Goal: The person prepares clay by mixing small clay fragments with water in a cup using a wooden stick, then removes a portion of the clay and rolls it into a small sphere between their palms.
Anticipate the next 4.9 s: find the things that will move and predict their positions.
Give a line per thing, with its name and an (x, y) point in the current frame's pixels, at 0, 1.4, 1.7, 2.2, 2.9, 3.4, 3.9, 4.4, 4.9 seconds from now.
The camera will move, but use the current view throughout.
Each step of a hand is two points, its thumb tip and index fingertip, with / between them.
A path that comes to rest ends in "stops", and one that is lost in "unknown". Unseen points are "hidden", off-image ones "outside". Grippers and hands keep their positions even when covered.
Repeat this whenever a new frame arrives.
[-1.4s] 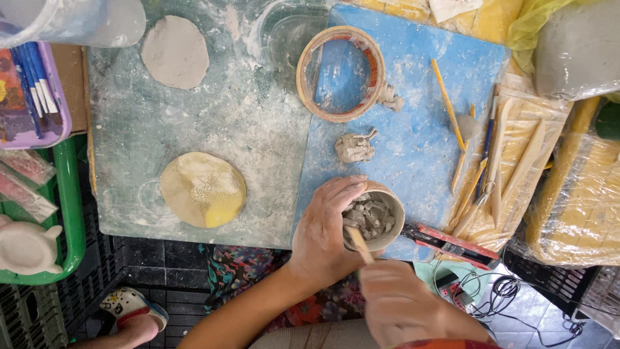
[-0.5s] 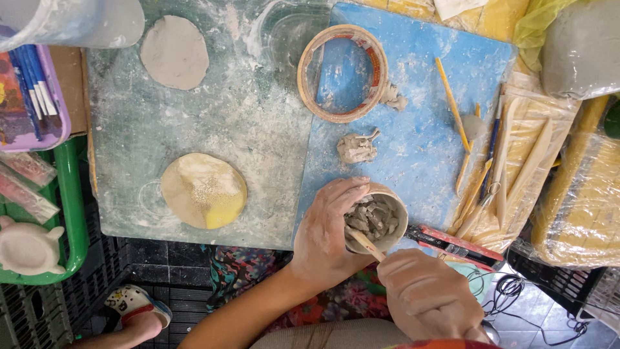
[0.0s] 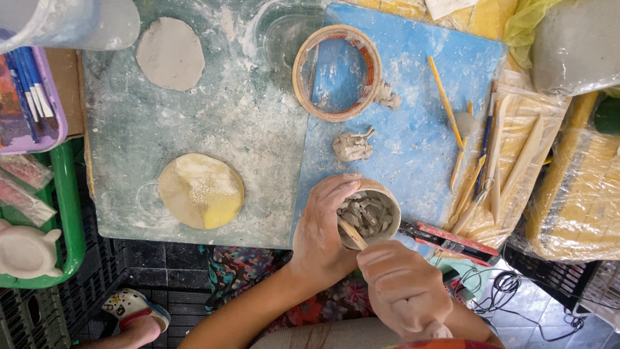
flat wooden stirring stick: (353, 235) (382, 230) (382, 221) (381, 213) (395, 237) (372, 238) (399, 238) (377, 226) (376, 241)
right hand: (446, 336)/(411, 307) (398, 322)/(393, 325) (388, 342)/(393, 309) (416, 309)/(412, 289) (533, 334)/(483, 313) outside/(432, 315) (508, 347)/(475, 319) (457, 315)/(430, 289) (491, 309)/(468, 293)

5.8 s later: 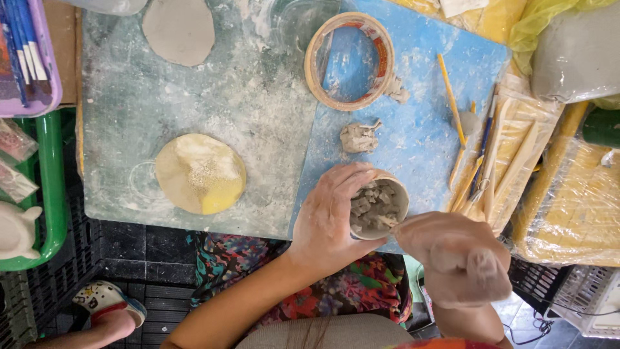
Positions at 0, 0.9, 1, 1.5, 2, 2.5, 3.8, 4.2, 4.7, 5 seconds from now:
flat wooden stirring stick: (389, 222) (394, 213) (398, 215) (388, 220) (377, 226) (372, 229) (404, 228) (376, 217) (366, 214) (378, 208)
right hand: (539, 294)/(471, 280) (512, 242)/(467, 255) (531, 244)/(477, 257) (454, 260)/(422, 258) (513, 211)/(469, 242) (465, 311)/(434, 289) (517, 344)/(482, 311) (446, 333)/(430, 295) (426, 294)/(398, 269) (503, 257)/(455, 256)

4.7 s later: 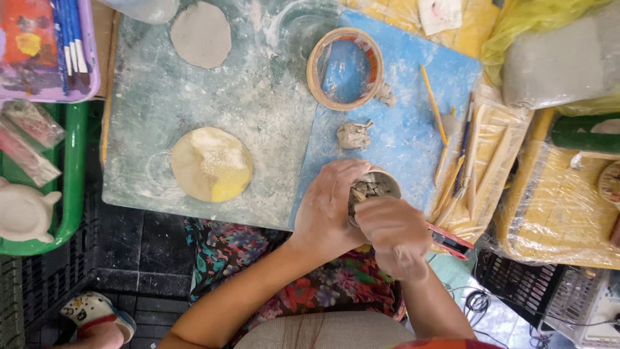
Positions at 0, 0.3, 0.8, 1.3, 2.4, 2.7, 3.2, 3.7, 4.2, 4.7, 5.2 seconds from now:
flat wooden stirring stick: (360, 197) (371, 198) (371, 198) (379, 196) (386, 190) (385, 182) (378, 184) (389, 209) (381, 193) (396, 194) (376, 187)
right hand: (412, 260)/(388, 249) (477, 235)/(438, 241) (454, 281)/(426, 262) (487, 249)/(447, 253) (504, 300)/(445, 274) (500, 251)/(455, 238) (465, 253)/(435, 250) (445, 299)/(440, 281) (493, 279)/(446, 255) (544, 279)/(468, 257) (466, 279)/(428, 254)

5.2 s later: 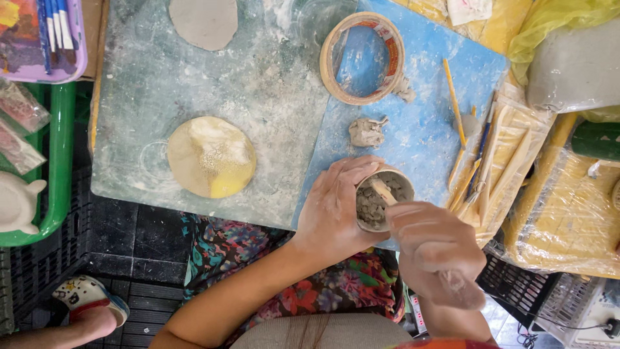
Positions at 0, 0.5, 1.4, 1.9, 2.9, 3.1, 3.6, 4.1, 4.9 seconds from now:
flat wooden stirring stick: (384, 192) (380, 189) (389, 191) (395, 196) (396, 196) (397, 214) (384, 195) (397, 211) (399, 215)
right hand: (481, 296)/(436, 263) (490, 259)/(444, 240) (500, 267)/(441, 252) (530, 285)/(444, 256) (541, 251)/(468, 243) (556, 294)/(478, 267) (463, 248)/(425, 239) (542, 301)/(472, 273) (547, 284)/(473, 271)

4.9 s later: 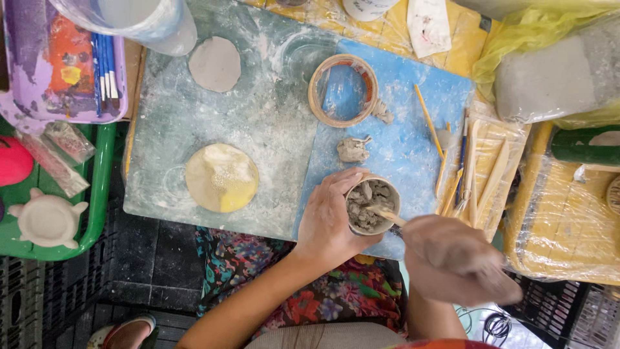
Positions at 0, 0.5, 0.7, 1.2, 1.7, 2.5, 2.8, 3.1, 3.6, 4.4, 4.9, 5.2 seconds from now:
paper cup of clay fragments: (371, 206) (367, 204) (365, 209) (420, 162) (499, 40) (520, 20) stops
flat wooden stirring stick: (388, 216) (369, 203) (415, 171) outside stops
rough gray clay lump: (353, 149) (353, 149) (353, 149) (353, 149) (353, 149) (353, 149) (353, 149) (366, 153) (366, 149) hidden hidden hidden
thin yellow sculpting tool: (429, 120) (429, 120) (429, 120) (429, 120) (429, 120) (429, 120) (429, 120) (429, 120) (429, 120) (438, 116) (476, 108) (477, 115)
left hand: (384, 228)/(358, 179) (377, 229)/(356, 178) (379, 232)/(353, 177) (419, 193)/(406, 92) (405, 206)/(377, 121) (366, 196)/(346, 165) (375, 175)/(362, 134) (374, 166)/(379, 136) (375, 157)/(380, 146) (365, 153)/(356, 186) (400, 160)/(392, 130) (390, 143)/(389, 119)
right hand: (526, 272)/(462, 266) (475, 231)/(428, 234) (435, 219)/(414, 229) (373, 202)/(445, 111) (460, 60)/(533, 13) (409, 201)/(417, 184) (405, 160)/(430, 118) (405, 142)/(412, 97) (402, 155)/(404, 119) (437, 145)/(468, 127) (500, 134)/(514, 122) (477, 153)/(494, 134)

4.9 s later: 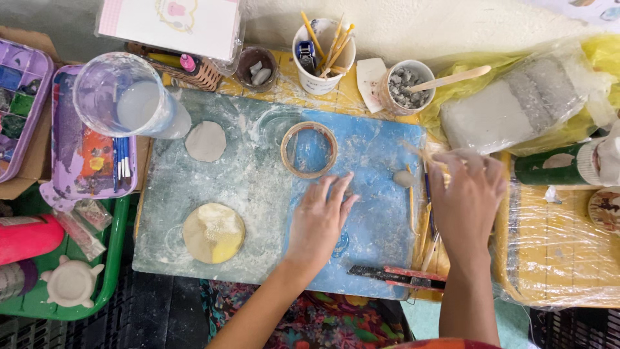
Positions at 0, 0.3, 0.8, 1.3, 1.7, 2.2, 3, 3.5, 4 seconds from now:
small gray clay ball: (403, 178) (407, 176) (413, 184) (423, 191) (429, 195) (454, 223) (393, 278) outside (354, 341)
left hand: (357, 199)/(347, 177) (355, 189)/(349, 171) (364, 188)/(358, 179) (340, 192)/(333, 210) (360, 196)/(367, 174) (374, 187)/(366, 179) (375, 227)/(410, 176) (283, 282)/(297, 185) (317, 286)/(334, 195)
right hand: (433, 168)/(440, 157) (417, 185)/(424, 168) (415, 193)/(430, 180) (421, 202)/(434, 184) (426, 207)/(439, 189) (461, 224)/(441, 204) (374, 235)/(403, 153) (397, 341)/(390, 204) (432, 312)/(436, 197)

